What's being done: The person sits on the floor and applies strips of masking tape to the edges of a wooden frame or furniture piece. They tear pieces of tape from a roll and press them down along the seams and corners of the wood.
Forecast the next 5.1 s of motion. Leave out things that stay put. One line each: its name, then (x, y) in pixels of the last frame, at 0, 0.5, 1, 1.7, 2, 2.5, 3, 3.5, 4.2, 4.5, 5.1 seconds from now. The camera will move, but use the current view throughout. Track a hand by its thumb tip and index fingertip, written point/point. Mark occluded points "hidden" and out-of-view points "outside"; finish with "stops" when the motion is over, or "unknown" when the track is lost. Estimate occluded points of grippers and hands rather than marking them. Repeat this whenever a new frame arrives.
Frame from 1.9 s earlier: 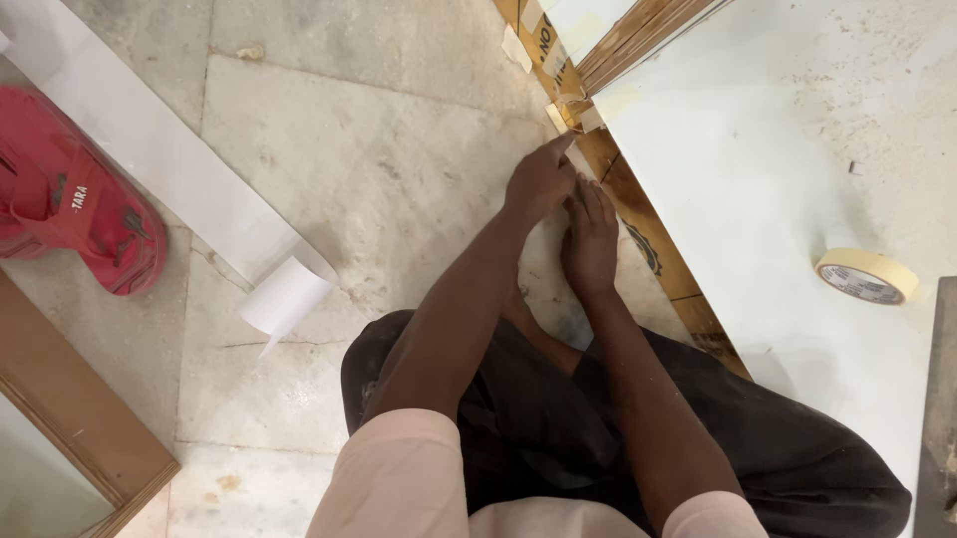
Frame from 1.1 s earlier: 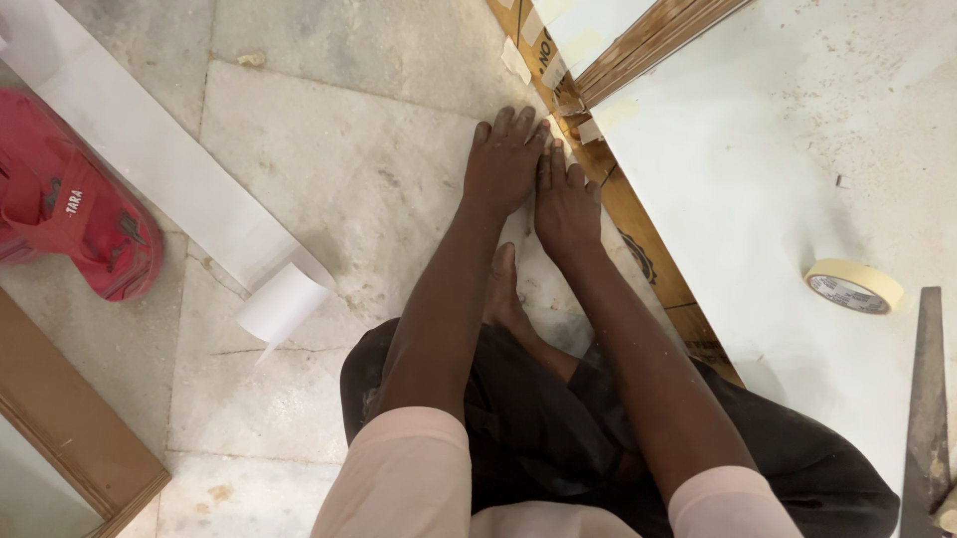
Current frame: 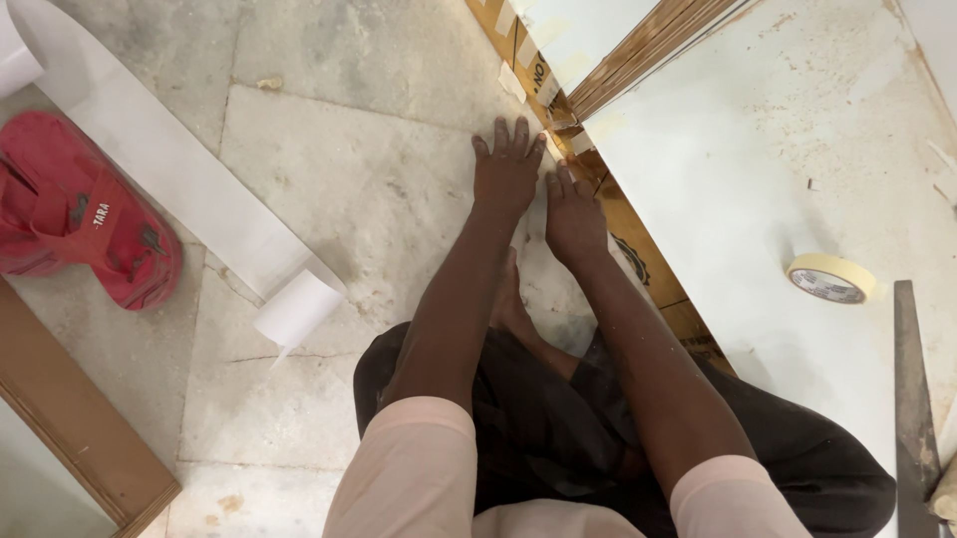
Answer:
left hand: (533, 164)/(539, 134) (541, 167)/(547, 153) (537, 150)/(548, 133) (543, 171)/(545, 156) (547, 181)/(558, 156) (568, 181)/(549, 146) (584, 197)/(559, 150) (579, 184)/(552, 147) (580, 213)/(565, 152) (587, 205)/(564, 157) (571, 195)/(567, 143)
right hand: (556, 207)/(552, 175) (552, 203)/(553, 174) (552, 204)/(554, 171) (575, 204)/(558, 184) (586, 248)/(580, 223) (586, 279)/(585, 253) (583, 276)/(585, 249) (582, 280)/(586, 248) (579, 284)/(582, 258) (581, 280)/(582, 257) (618, 283)/(616, 267)

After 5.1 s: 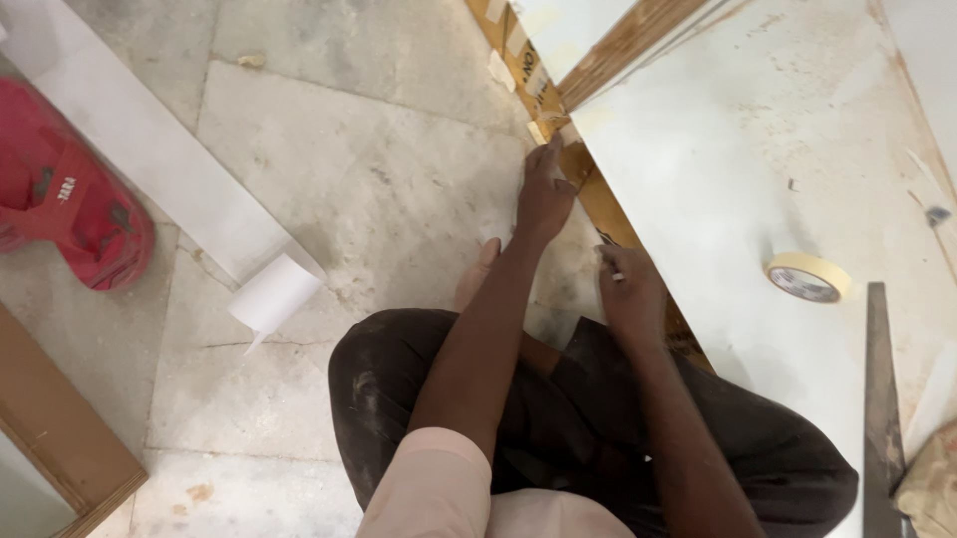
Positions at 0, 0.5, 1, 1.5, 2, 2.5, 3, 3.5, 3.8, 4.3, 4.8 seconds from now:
roll of cream masking tape: (808, 278) (819, 301) (839, 311) (683, 276) (684, 284) (690, 279) (623, 287) (613, 298) (584, 290) (546, 254) (553, 225)
left hand: (560, 183)/(555, 131) (564, 181)/(553, 143) (553, 173)/(540, 159) (644, 256)/(651, 231) (678, 298)/(699, 231) (665, 315)/(727, 243) (643, 253)/(646, 249) (622, 248)/(610, 248) (592, 231)/(581, 225) (556, 192)/(548, 191) (563, 170)/(551, 160)
right hand: (606, 268)/(604, 252) (826, 319)/(843, 297) (840, 322)/(871, 319) (667, 306)/(708, 294) (690, 292)/(713, 256) (726, 273)/(726, 248) (631, 298)/(668, 260) (613, 271)/(621, 251) (589, 249)/(582, 253) (560, 208)/(552, 218) (559, 189)/(555, 195)

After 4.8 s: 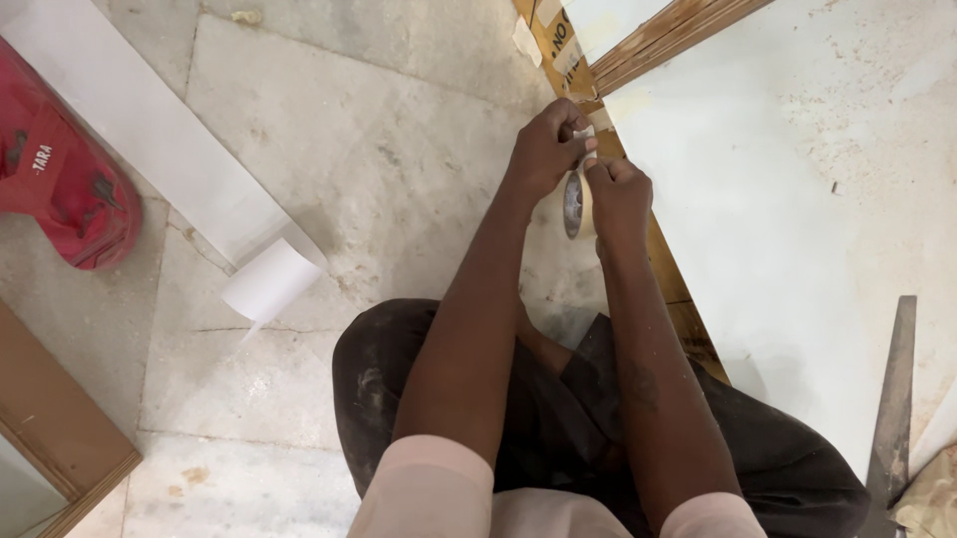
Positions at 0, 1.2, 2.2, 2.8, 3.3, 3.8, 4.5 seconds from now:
roll of cream masking tape: (579, 203) (589, 172) (572, 167) (562, 170) (563, 157) (557, 157) (565, 150)
left hand: (594, 142)/(582, 131) (583, 103)/(563, 102) (568, 137)/(564, 128) (553, 129)/(560, 126) (566, 101)/(554, 93) (545, 88)/(534, 81) (561, 82)/(547, 80)
right hand: (589, 164)/(582, 170) (577, 165)/(587, 151) (569, 176)/(579, 158) (551, 165)/(560, 152) (548, 151)/(554, 139) (535, 153)/(541, 136) (542, 153)/(552, 133)

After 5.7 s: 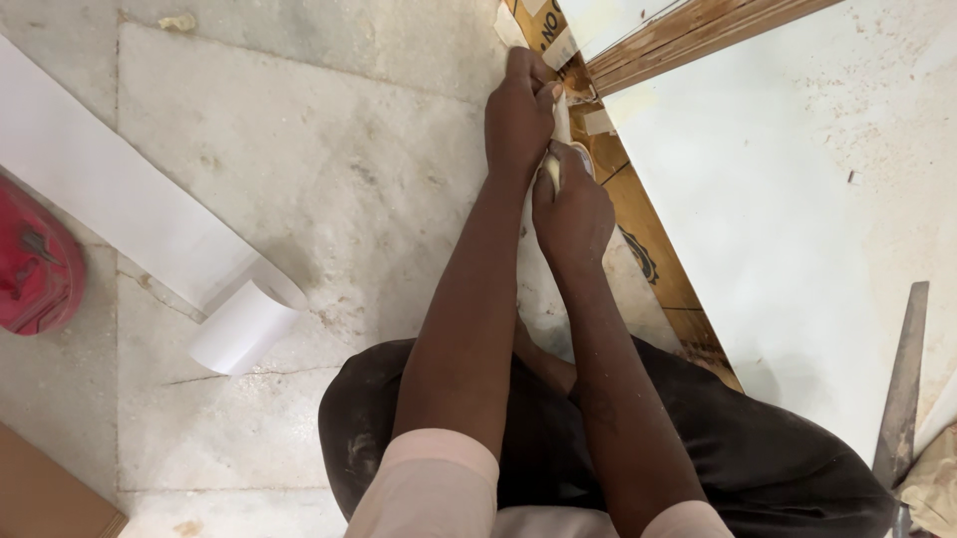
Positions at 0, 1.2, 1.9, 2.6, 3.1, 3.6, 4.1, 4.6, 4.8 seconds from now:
roll of cream masking tape: (565, 169) (573, 260) (576, 247) (567, 168) (568, 162) (562, 164) (563, 159) (564, 163) (578, 192)
left hand: (556, 84)/(540, 78) (558, 70)/(560, 71) (423, 34)/(419, 25) (555, 97)/(552, 80) (553, 87)/(547, 85) (555, 78)/(547, 76) (556, 77)/(541, 80) (557, 90)/(544, 91) (558, 88)/(545, 92)
right hand: (543, 173)/(554, 145) (565, 263)/(571, 234) (568, 254)/(573, 222) (542, 183)/(539, 161) (546, 165)/(545, 147) (545, 154)/(545, 139) (549, 149)/(550, 134) (552, 157)/(556, 137) (569, 184)/(575, 163)

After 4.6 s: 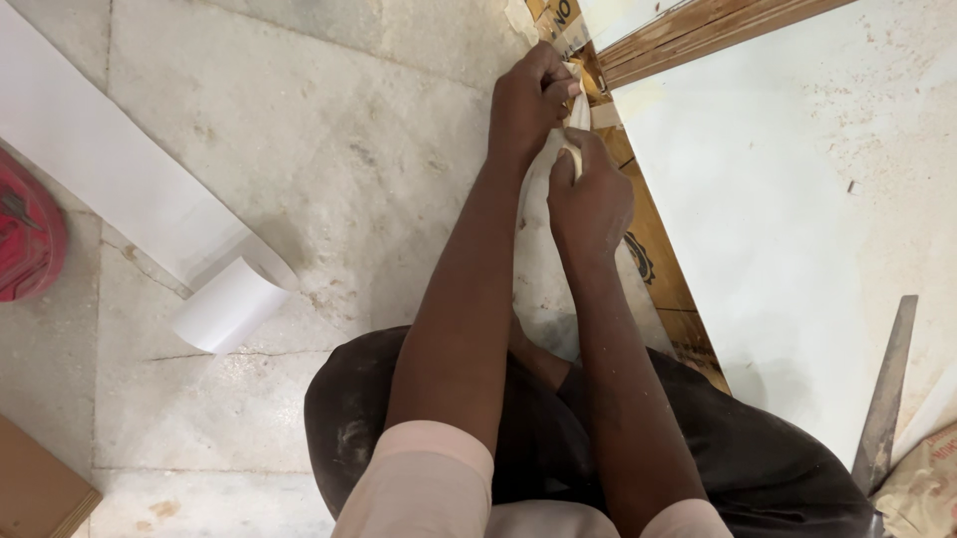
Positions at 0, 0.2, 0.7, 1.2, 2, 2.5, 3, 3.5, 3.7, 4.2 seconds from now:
roll of cream masking tape: (576, 160) (587, 191) (602, 226) (609, 219) (612, 210) (616, 214) stops
left hand: (574, 83)/(561, 83) (575, 81)/(562, 84) (574, 77)/(561, 79) (572, 131)/(571, 80) (583, 116)/(553, 41) (568, 138)/(577, 102) (577, 143)/(581, 102) (594, 149)/(583, 87) stops
right hand: (564, 153)/(570, 131) (579, 181)/(587, 160) (588, 210)/(591, 209) (601, 206)/(601, 210) (598, 200)/(602, 201) (603, 197)/(601, 204) stops

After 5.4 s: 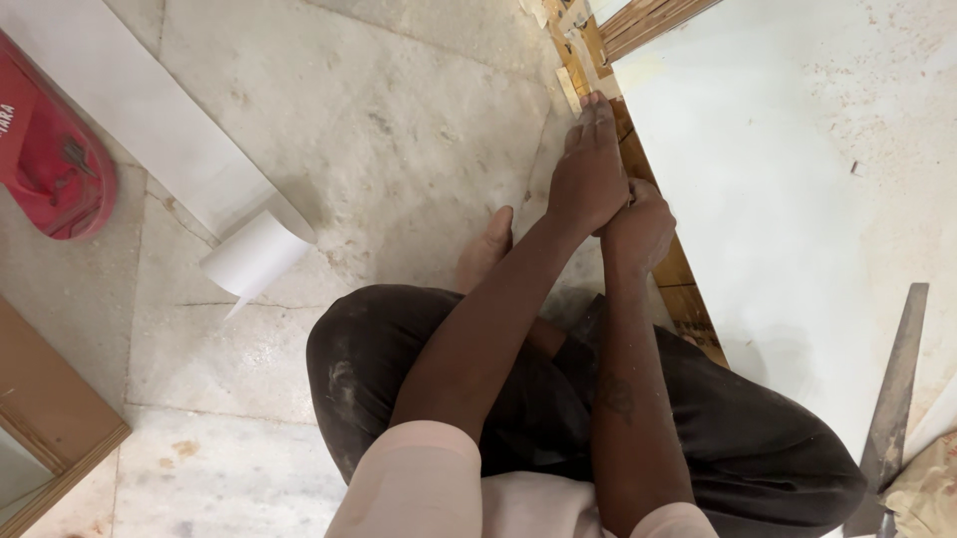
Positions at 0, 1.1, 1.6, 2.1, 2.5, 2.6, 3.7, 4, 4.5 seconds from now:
roll of cream masking tape: (630, 202) (632, 196) (632, 196) (589, 233) (567, 220) (584, 222) (581, 198) (578, 190) (571, 184)
left hand: (614, 160)/(594, 95) (602, 110)/(598, 89) (608, 104)/(586, 97) (609, 110)/(589, 107) (611, 100)/(593, 94) (607, 101)/(592, 94) (605, 103)/(583, 90) (607, 105)/(583, 92) (608, 95)/(581, 85)
right hand: (620, 188)/(622, 183) (623, 177)/(617, 187) (621, 176)/(613, 186) (611, 187)/(594, 197) (597, 178)/(581, 182) (610, 180)/(593, 184) (599, 142)/(606, 154) (603, 121)/(604, 148) (605, 122)/(611, 115)

